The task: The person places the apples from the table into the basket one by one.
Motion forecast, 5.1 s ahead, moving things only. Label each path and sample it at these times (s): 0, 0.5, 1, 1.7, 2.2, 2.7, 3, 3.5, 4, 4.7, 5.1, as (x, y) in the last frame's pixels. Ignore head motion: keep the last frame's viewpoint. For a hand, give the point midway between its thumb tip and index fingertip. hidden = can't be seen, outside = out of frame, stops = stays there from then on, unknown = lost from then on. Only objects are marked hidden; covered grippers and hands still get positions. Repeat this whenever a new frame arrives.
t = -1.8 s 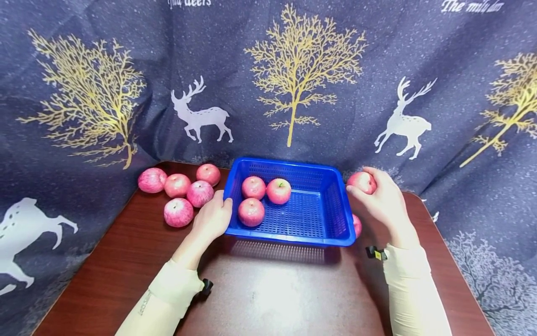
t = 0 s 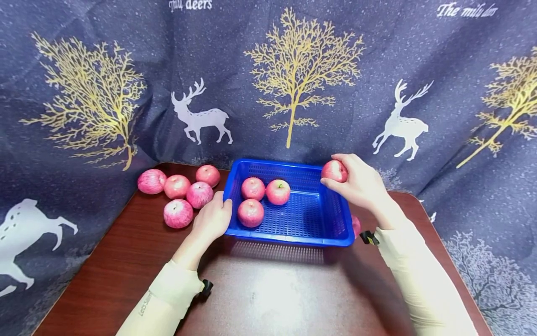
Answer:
red apple: (334, 173) (323, 172) (308, 175) (294, 184) (288, 187) (285, 191) (281, 197) (278, 203) (274, 209) (274, 215) (273, 216)
right hand: (327, 168) (315, 168) (301, 172) (285, 183) (281, 187) (276, 191) (272, 199) (268, 207) (266, 214) (269, 220) (268, 219)

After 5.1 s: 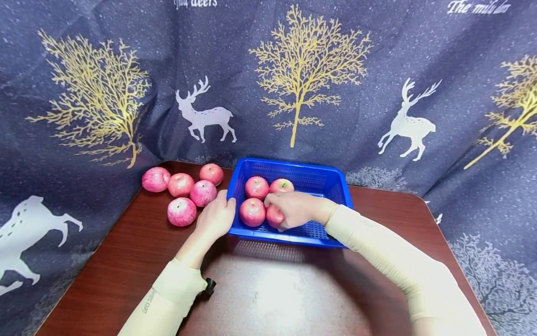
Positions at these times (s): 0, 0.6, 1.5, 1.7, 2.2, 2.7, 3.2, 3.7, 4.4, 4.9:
right hand: (272, 219) (270, 216) (276, 205) (279, 199) (298, 188) (318, 188) (338, 192) (349, 200) (356, 208) (360, 210)

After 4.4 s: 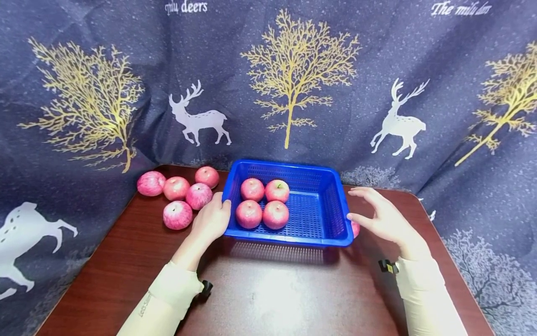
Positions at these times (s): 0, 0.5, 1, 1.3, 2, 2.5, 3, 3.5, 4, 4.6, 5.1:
pinkish-red apple: (352, 228) (352, 228) (352, 228) (352, 228) (352, 228) (353, 227) (353, 227) (353, 226) (354, 221) (359, 216) (366, 207)
right hand: (350, 206) (354, 209) (348, 215) (345, 217) (337, 229) (335, 230) (335, 230) (338, 229) (342, 225) (350, 217) (358, 206)

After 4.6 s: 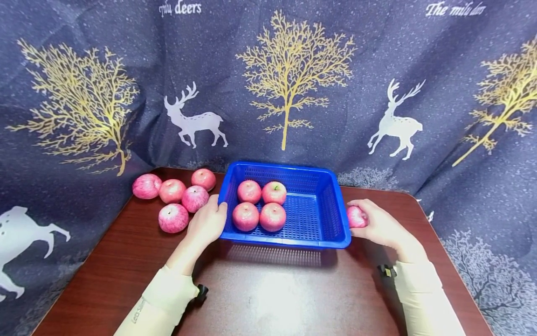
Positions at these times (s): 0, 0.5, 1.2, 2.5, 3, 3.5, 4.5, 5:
pinkish-red apple: (356, 217) (363, 208) (364, 201) (339, 183) (328, 179) (314, 179) (295, 183) (293, 189)
right hand: (348, 219) (355, 208) (357, 198) (331, 183) (319, 180) (305, 180) (288, 186) (286, 192)

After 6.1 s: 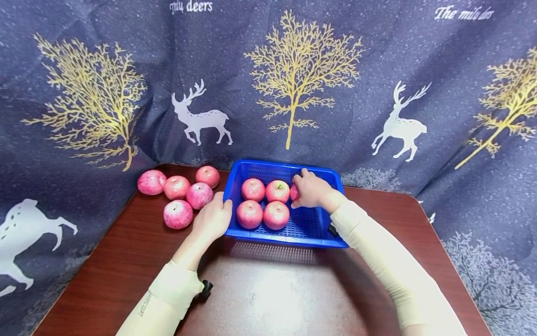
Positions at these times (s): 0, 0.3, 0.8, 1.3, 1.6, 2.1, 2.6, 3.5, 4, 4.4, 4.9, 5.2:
right hand: (293, 196) (292, 196) (292, 196) (292, 195) (291, 194) (293, 183) (298, 177) (321, 181) (332, 188) (337, 193) (338, 199) (342, 198)

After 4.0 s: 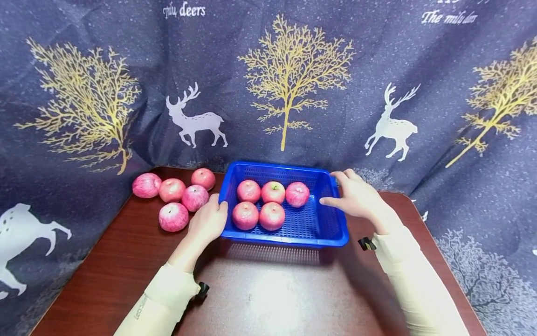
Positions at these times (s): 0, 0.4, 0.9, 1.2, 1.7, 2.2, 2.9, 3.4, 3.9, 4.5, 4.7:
left hand: (222, 198) (222, 198) (222, 198) (222, 198) (222, 198) (222, 198) (215, 187) (194, 182) (179, 189) (177, 204) (177, 207)
right hand: (326, 188) (331, 193) (332, 199) (336, 198) (333, 202) stops

